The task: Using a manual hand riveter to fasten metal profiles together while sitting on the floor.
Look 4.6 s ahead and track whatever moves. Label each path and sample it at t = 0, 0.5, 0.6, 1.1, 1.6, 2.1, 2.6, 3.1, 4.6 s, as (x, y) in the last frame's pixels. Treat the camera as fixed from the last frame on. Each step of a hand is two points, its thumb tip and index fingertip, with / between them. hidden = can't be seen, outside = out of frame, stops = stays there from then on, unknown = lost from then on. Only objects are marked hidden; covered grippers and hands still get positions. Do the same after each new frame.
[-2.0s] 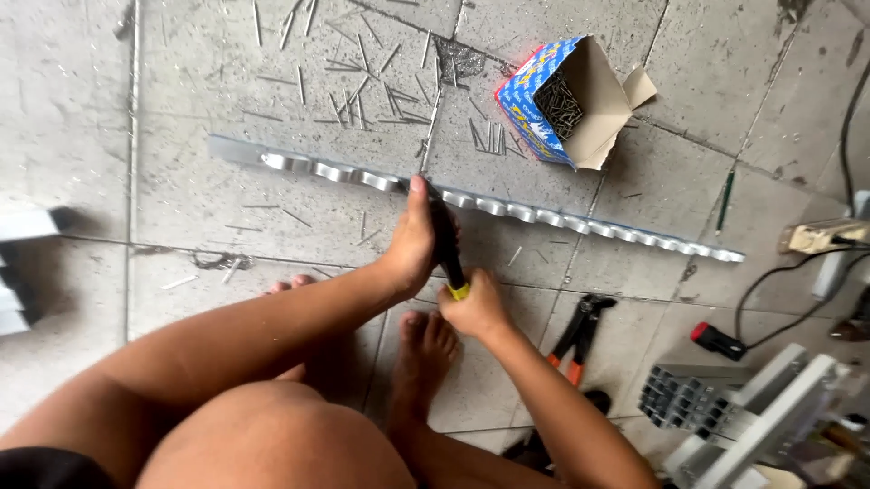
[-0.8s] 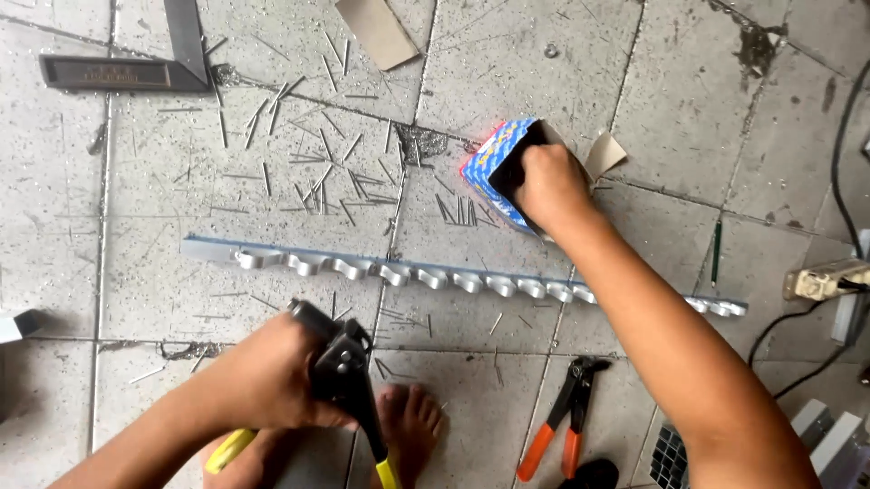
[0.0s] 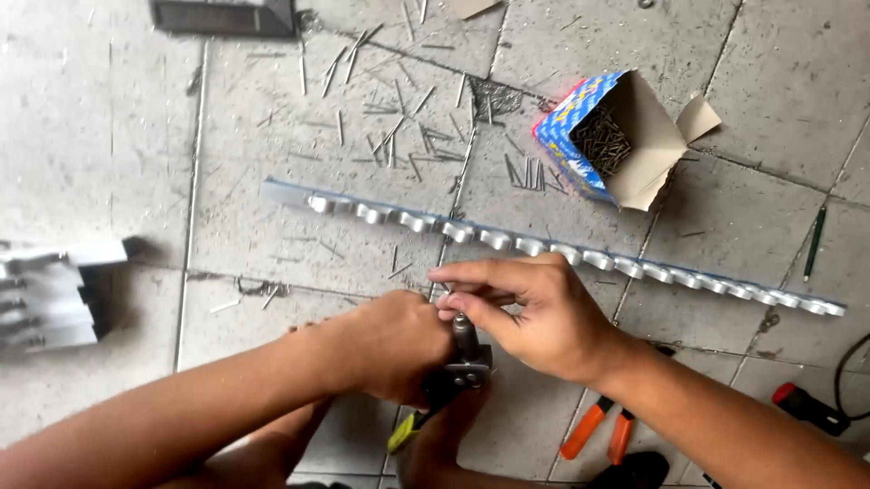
black hand riveter with yellow grips: (451, 380) (437, 358) (432, 316) (454, 305) (451, 306) (476, 288) stops
small silver blind rivet: (447, 289) (421, 268) (392, 223) hidden hidden hidden hidden hidden hidden
left hand: (426, 390)/(420, 360) (436, 407)/(425, 362) (470, 349)/(451, 312) (437, 314)/(438, 287) (378, 308)/(365, 232) (371, 299)/(376, 240) (366, 297)/(380, 244) (460, 268)/(473, 277) (482, 234)/(491, 273)
right hand: (462, 299)/(442, 262) (490, 334)/(469, 257) (514, 366)/(484, 282) (473, 365)/(461, 359) (465, 359)/(445, 350) (504, 321)/(529, 311) (505, 315)/(530, 353) (489, 333)/(514, 334) (496, 350)/(511, 351)

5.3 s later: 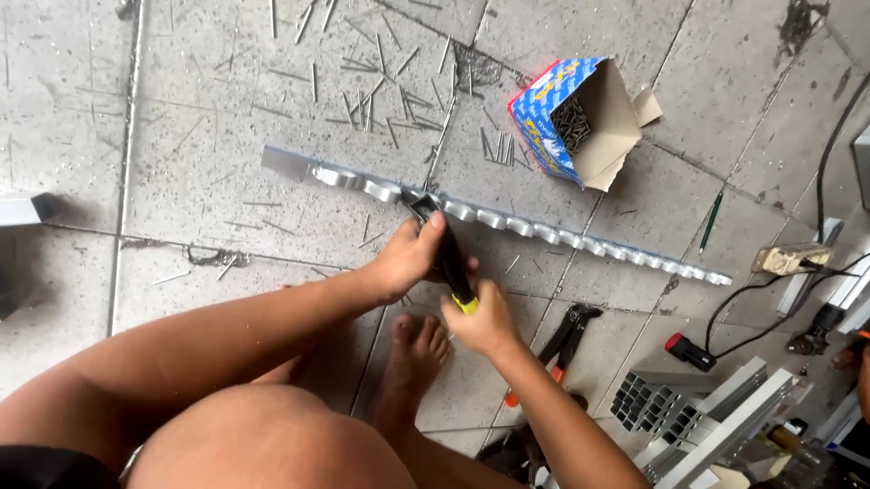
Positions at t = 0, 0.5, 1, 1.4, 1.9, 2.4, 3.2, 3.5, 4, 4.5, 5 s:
black hand riveter with yellow grips: (450, 255) (456, 273) (446, 259) (499, 271) (409, 327) (414, 331) (409, 357) (412, 353) (420, 323) (435, 271) (447, 259)
left hand: (450, 208)/(458, 251) (455, 229)/(447, 259) (466, 218)/(458, 260) (504, 313)/(487, 276) (410, 373)/(410, 316) (406, 369)/(396, 315) (377, 386)/(400, 338) (385, 381)/(406, 331) (428, 361)/(416, 305) (346, 252)/(327, 237) (352, 199)/(361, 169)
right hand: (445, 306)/(462, 305) (469, 353)/(472, 334) (432, 297)/(447, 310) (505, 389)/(488, 356) (583, 164)/(579, 145) (582, 137)/(585, 136) (459, 267)/(459, 262) (471, 258)/(468, 253) (463, 293)/(457, 227) (452, 320)/(436, 316) (467, 303)/(440, 304)

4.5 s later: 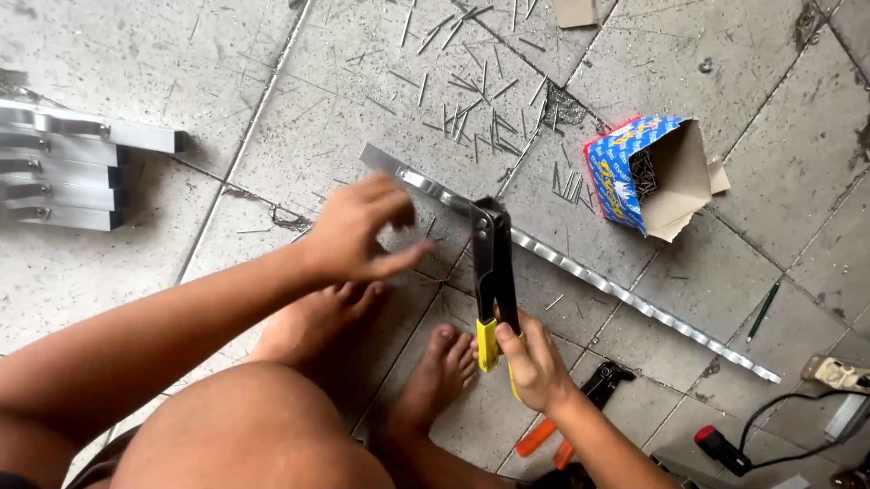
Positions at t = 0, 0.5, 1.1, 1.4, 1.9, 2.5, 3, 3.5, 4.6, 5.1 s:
black hand riveter with yellow grips: (495, 283) (507, 275) (489, 273) (490, 274) (512, 256) (500, 264) (504, 250) (491, 268) stops
left hand: (431, 239)/(415, 224) (438, 200)/(452, 176) (431, 201)/(440, 179) (431, 202)/(437, 180) (434, 201)/(442, 178) (433, 200)/(445, 171) (434, 204)/(445, 178) (426, 233)/(447, 189) (485, 220)/(515, 271) (479, 215)/(507, 265)
right hand: (503, 330)/(485, 326) (519, 319)/(490, 317) (501, 314)/(479, 323) (504, 315)/(481, 320) (538, 297)/(543, 303) (524, 299)/(505, 328) (535, 288)/(553, 306) (510, 299)/(514, 332) (506, 340)/(511, 326) (494, 337)/(512, 329)

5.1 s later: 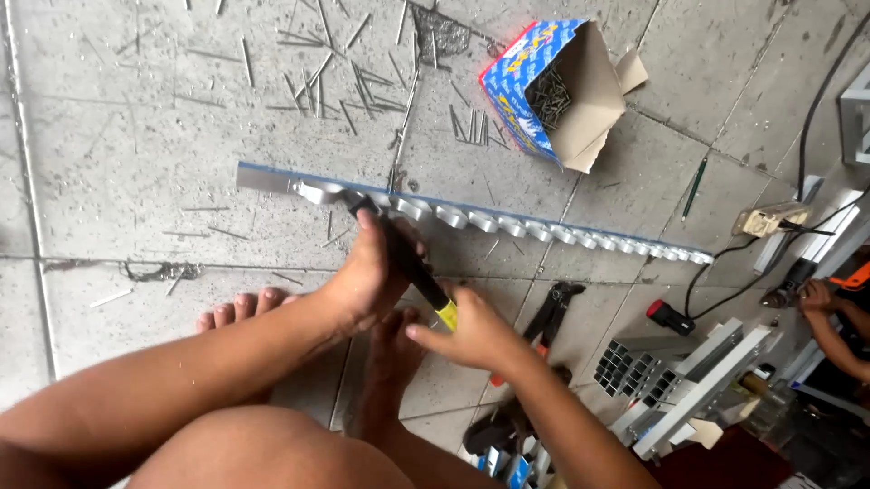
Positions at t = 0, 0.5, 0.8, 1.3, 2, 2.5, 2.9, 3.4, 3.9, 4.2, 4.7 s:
black hand riveter with yellow grips: (408, 261) (410, 285) (398, 266) (407, 282) (404, 277) (412, 254) (417, 268) (410, 278) (397, 261) (395, 257) (393, 277)
left hand: (367, 216)/(420, 255) (344, 230)/(414, 261) (322, 220)/(406, 254) (344, 225)/(406, 256) (352, 204)/(408, 250) (371, 192)/(422, 246) (422, 187)/(417, 224) (383, 211)/(414, 251) (349, 205)/(404, 256) (346, 199)/(400, 245) (345, 208)/(396, 245)
right hand: (427, 334)/(446, 313) (449, 386)/(455, 325) (408, 318)/(432, 310) (447, 381)/(455, 305) (447, 387)/(458, 296) (418, 302)/(434, 300) (399, 344)/(419, 343) (438, 384)/(448, 303) (408, 319)/(428, 308) (414, 351)/(431, 304) (408, 387)/(433, 301)

